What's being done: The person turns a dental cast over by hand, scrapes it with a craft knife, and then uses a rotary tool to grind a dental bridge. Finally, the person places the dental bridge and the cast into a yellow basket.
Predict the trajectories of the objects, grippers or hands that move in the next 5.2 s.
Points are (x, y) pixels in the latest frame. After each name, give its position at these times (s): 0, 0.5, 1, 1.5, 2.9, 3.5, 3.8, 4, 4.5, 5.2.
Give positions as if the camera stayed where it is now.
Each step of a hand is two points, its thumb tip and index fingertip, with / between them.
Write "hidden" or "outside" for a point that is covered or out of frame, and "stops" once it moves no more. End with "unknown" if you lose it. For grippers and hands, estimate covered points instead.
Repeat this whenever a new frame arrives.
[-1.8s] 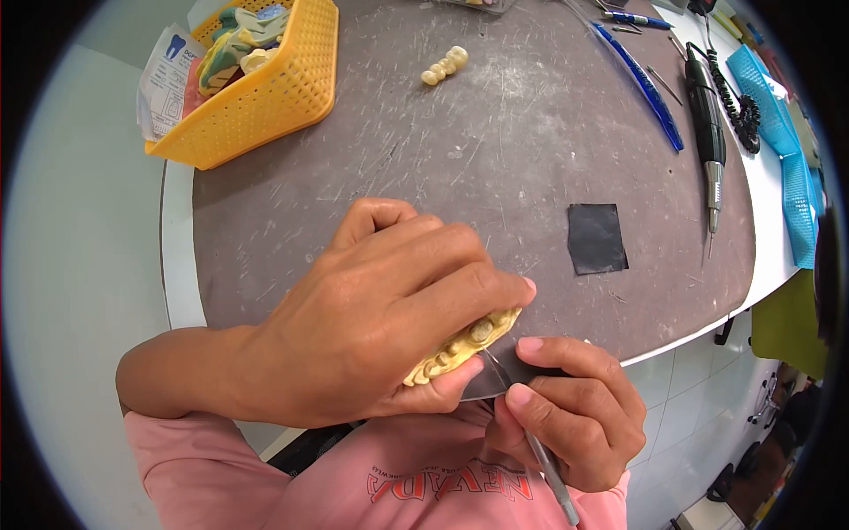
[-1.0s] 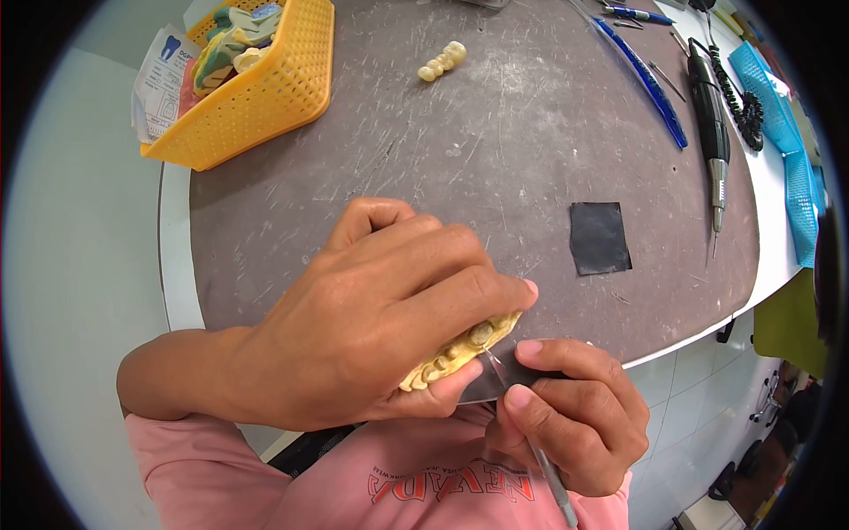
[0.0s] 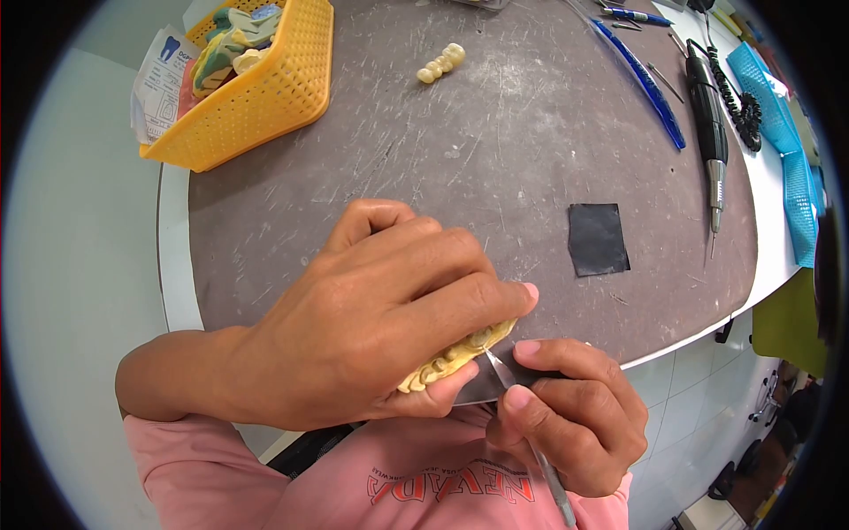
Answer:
yellow dental cast: (454, 356) (450, 357) (449, 359) (448, 360) (446, 363) (447, 363) (447, 362) (447, 361) (370, 255) (467, 147)
silver craft knife: (535, 445) (536, 441) (532, 443) (532, 444) (528, 445) (527, 445) (529, 445) (540, 444) (635, 91) (530, 0)
ivory dental bridge: (440, 64) (440, 64) (440, 64) (440, 64) (440, 64) (440, 64) (440, 64) (440, 64) (440, 64) outside
left hand: (446, 341)/(512, 295) (455, 355)/(513, 300) (460, 358)/(512, 301) (467, 362)/(514, 301) stops
right hand: (495, 393)/(514, 385) (500, 387)/(519, 383) (497, 388)/(513, 388) (498, 390)/(511, 388) (495, 390)/(506, 390) (496, 391)/(506, 390) (493, 392)/(507, 390) (507, 392)/(523, 392) (671, 151)/(662, 100) (532, 14)/(514, 3)

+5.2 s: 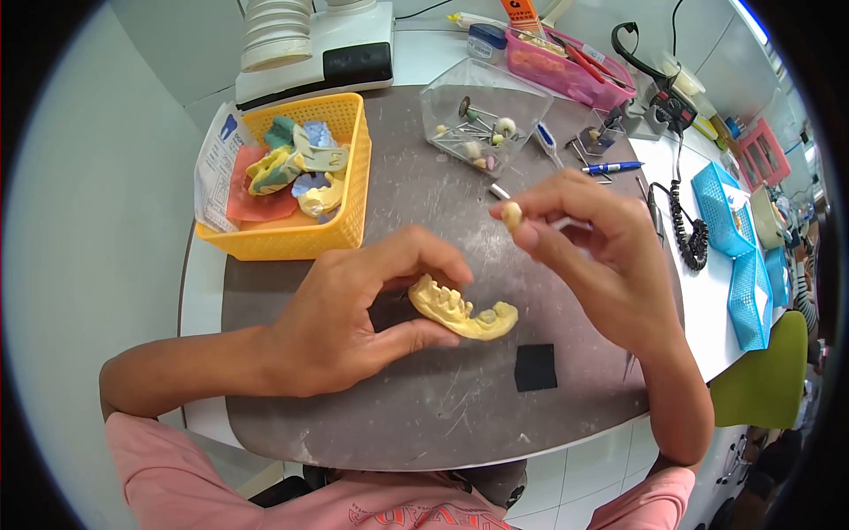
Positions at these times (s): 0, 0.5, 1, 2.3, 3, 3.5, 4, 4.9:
yellow dental cast: (459, 318) (455, 306) (453, 314) (451, 306) (434, 305) (434, 310) (435, 319) (438, 326)
silver craft knife: (520, 211) (520, 211) (520, 211) (520, 211) (647, 251) (578, 354) (570, 365) (575, 357)
ivory dental bridge: (512, 216) (480, 289) (478, 312) (463, 296) (445, 298) (451, 306) (454, 315) (456, 323)
left hand: (444, 340)/(452, 286) (450, 338)/(442, 246) (448, 345)/(451, 247) (437, 340)/(453, 267) (416, 332)/(444, 276) (419, 333)/(448, 284) (422, 334)/(454, 292) (420, 336)/(452, 298)
right hand: (517, 235)/(509, 216) (490, 311)/(484, 276) (490, 327)/(483, 293) (482, 344)/(492, 275) (604, 237)/(623, 218) (501, 335)/(523, 300) (501, 339)/(527, 328) (497, 344)/(527, 326)

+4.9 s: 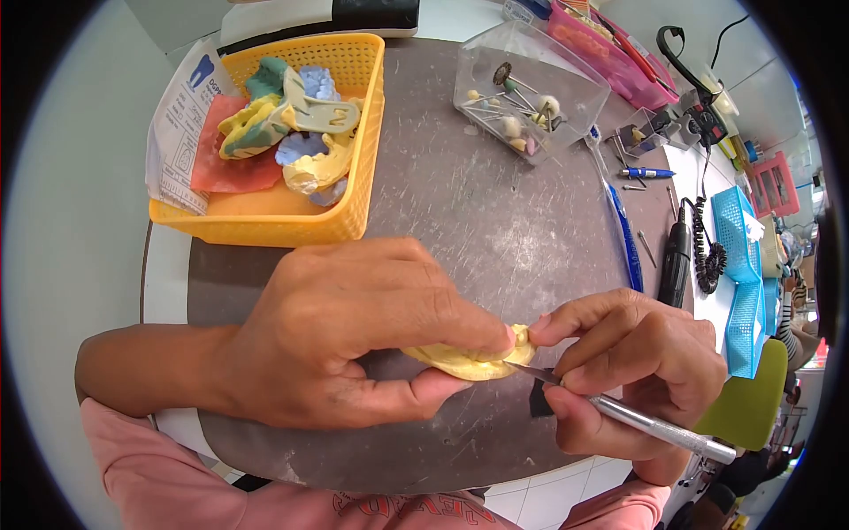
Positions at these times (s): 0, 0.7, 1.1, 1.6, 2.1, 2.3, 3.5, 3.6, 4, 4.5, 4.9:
silver craft knife: (621, 412) (665, 349) (599, 439) (597, 434) (598, 430) (601, 430) (594, 435) (593, 434) (625, 347) (616, 352) (630, 324)
ivory dental bridge: (486, 354) (486, 346) (482, 332) (485, 336) (486, 338) (487, 339) (487, 344) (487, 343) (485, 345) (484, 354) (550, 251)
left hand: (440, 368)/(491, 330) (451, 379)/(477, 327) (445, 361)/(485, 314) (445, 357)/(488, 312) (445, 356)/(483, 314) (443, 355)/(483, 317) (445, 357)/(493, 315) (443, 357)/(490, 314) (450, 365)/(486, 313) (449, 377)/(495, 271) (453, 376)/(496, 302)
right hand: (537, 390)/(583, 380) (632, 361)/(590, 296) (541, 396)/(581, 399) (543, 384)/(586, 392) (544, 381)/(582, 389) (541, 380)/(582, 389) (515, 390)/(586, 401) (518, 399)/(580, 396) (539, 341)/(554, 309) (500, 364)/(539, 324) (567, 264)/(599, 257)

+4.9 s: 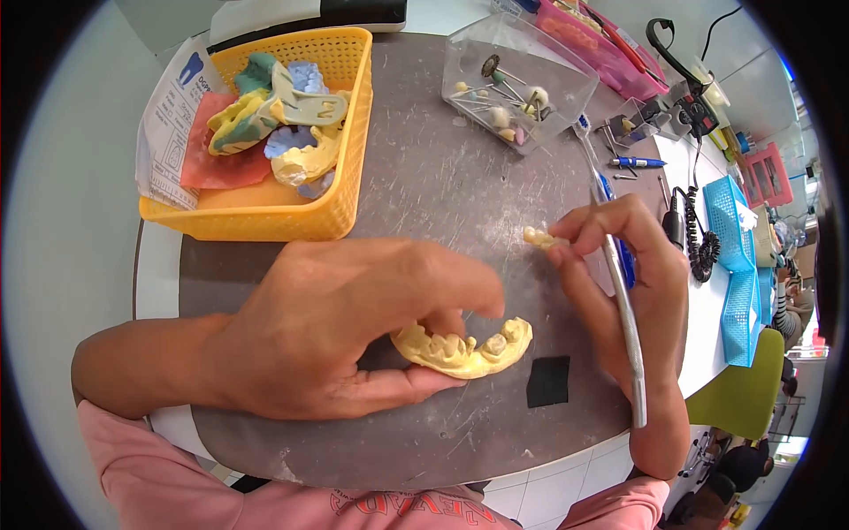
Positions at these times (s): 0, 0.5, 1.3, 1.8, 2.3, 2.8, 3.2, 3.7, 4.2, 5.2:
yellow dental cast: (460, 354) (469, 359) (472, 414) (474, 410) (477, 408) (477, 406) (476, 405) (476, 405) (472, 415) (460, 316)
silver craft knife: (625, 311) (571, 462) (502, 498) (503, 493) (503, 490) (504, 487) (503, 486) (503, 483) (522, 490) (590, 193)
ivory dental bridge: (541, 238) (516, 252) (516, 252) (516, 252) (516, 252) (516, 252) (516, 252) (516, 252) (516, 252) (500, 266)
left hand: (447, 367)/(487, 288) (446, 387)/(466, 368) (440, 438)/(465, 417) (438, 436)/(466, 417) (447, 435)/(468, 415) (443, 433)/(469, 413) (443, 433)/(469, 415) (444, 431)/(470, 414) (437, 441)/(473, 416) (441, 342)/(443, 281)
right hand: (560, 252)/(592, 244) (534, 437)/(568, 430) (470, 460)/(496, 463) (468, 455)/(495, 457) (463, 451)/(492, 460) (466, 450)/(495, 459) (464, 449)/(493, 454) (465, 448)/(493, 455) (495, 449)/(519, 454) (518, 271)/(525, 255)

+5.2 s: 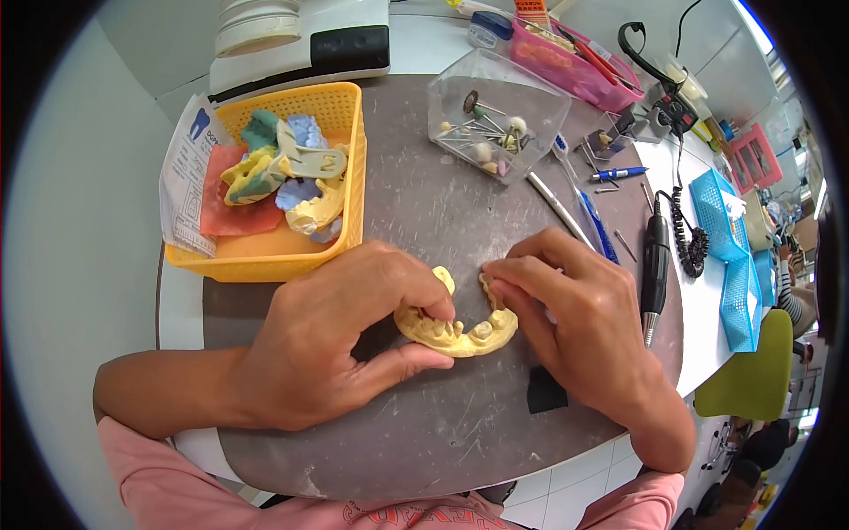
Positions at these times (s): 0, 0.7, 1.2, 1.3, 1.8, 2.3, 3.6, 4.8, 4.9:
yellow dental cast: (455, 334) (467, 353) (449, 350) (448, 350) (461, 343) (464, 368) (472, 330) (466, 326) (466, 326)
ivory dental bridge: (490, 288) (526, 291) (475, 337) (474, 343) (475, 332) (480, 355) (466, 323) (460, 317) (459, 317)
left hand: (441, 357)/(438, 306) (440, 377)/(449, 321) (446, 381)/(454, 309) (445, 379)/(453, 306) (444, 379)/(462, 296) (447, 394)/(459, 335) (442, 338)/(438, 312) (445, 343)/(445, 259) (446, 343)/(446, 259)
right hand: (505, 290)/(510, 276) (514, 319)/(543, 281) (482, 374)/(505, 340) (486, 366)/(506, 340) (490, 395)/(506, 303) (492, 381)/(497, 335) (485, 355)/(497, 262) (470, 373)/(477, 268) (471, 372)/(477, 267)

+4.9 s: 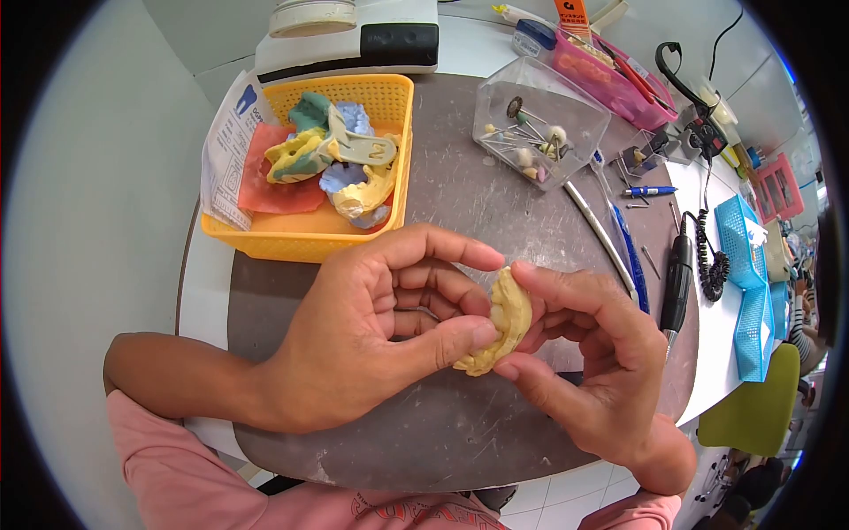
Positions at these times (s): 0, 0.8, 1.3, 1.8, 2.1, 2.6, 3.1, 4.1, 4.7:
yellow dental cast: (503, 322) (530, 270) (508, 298) (508, 304) (510, 307) (510, 309) (509, 310) (503, 322) (499, 327)
ivory dental bridge: (496, 313) (552, 283) (521, 339) hidden hidden hidden (527, 336) (519, 347) (516, 352)
left hand: (482, 336)/(488, 256) (499, 335)/(491, 218) (488, 312)/(493, 226) (492, 332)/(497, 245) (496, 338)/(495, 243) (494, 336)/(494, 246) (492, 333)/(494, 246) (502, 335)/(501, 253) (502, 327)/(493, 263)
right hand: (502, 369)/(520, 265) (550, 320)/(590, 249) (502, 357)/(529, 316) (521, 336)/(521, 311) (524, 331)/(521, 311) (522, 333)/(518, 310) (531, 330)/(528, 319) (523, 335)/(516, 331) (520, 334)/(515, 337)

